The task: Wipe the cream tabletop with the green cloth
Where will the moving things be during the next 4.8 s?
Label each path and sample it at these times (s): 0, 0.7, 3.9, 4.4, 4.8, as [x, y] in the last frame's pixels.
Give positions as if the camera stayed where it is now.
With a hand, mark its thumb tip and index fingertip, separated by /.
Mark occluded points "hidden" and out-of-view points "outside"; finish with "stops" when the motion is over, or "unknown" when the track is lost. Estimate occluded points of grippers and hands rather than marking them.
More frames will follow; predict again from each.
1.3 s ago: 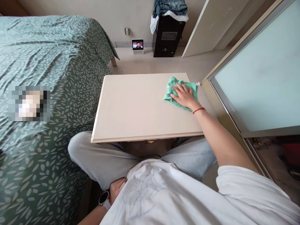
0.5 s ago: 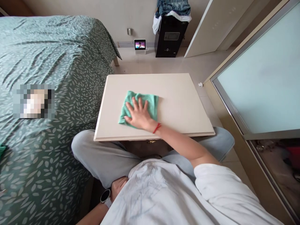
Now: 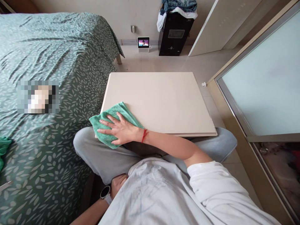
green cloth: [115, 125] [200, 122] [190, 92] [121, 95] [126, 106]
right hand: [113, 139]/[99, 131] [190, 123]/[188, 110] [181, 87]/[187, 82] [111, 102]/[109, 92] [123, 113]/[112, 106]

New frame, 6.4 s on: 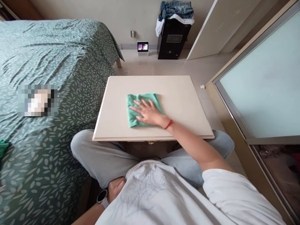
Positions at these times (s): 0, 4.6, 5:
green cloth: [145, 110] [166, 87] [191, 104]
right hand: [137, 117]/[130, 108] [157, 89]/[154, 81] [183, 99]/[186, 92]

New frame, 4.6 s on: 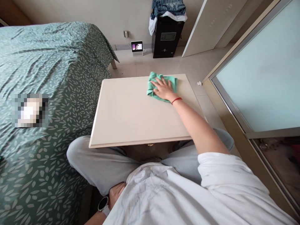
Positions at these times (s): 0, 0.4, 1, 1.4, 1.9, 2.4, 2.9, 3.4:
green cloth: [162, 87] [189, 103] [109, 116] [128, 112] [192, 111] [127, 119] [114, 133] [195, 126]
right hand: [153, 90]/[150, 82] [180, 98]/[183, 91] [99, 129]/[91, 119] [123, 122]/[113, 114] [186, 107]/[188, 99] [112, 127]/[112, 113] [107, 146]/[97, 136] [184, 129]/[181, 117]

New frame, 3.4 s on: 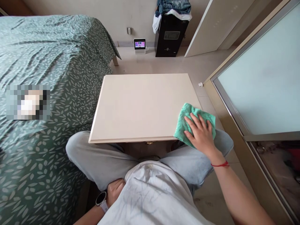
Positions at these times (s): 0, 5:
green cloth: [195, 126] [108, 123]
right hand: [184, 128]/[182, 117] [94, 133]/[94, 118]

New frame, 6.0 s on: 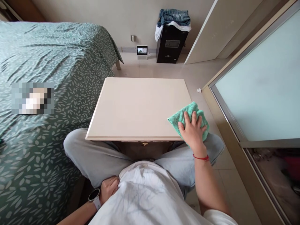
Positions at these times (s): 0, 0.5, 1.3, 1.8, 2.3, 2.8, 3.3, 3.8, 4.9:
green cloth: [189, 123] [128, 127] [114, 90] [169, 86] [188, 121] [172, 93] [104, 121] [162, 99] [101, 127]
right hand: [180, 121]/[184, 113] [115, 140]/[113, 124] [109, 93]/[104, 87] [160, 83]/[161, 78] [183, 119]/[185, 109] [159, 90]/[166, 84] [93, 131]/[85, 121] [153, 101]/[152, 92] [93, 137]/[83, 130]

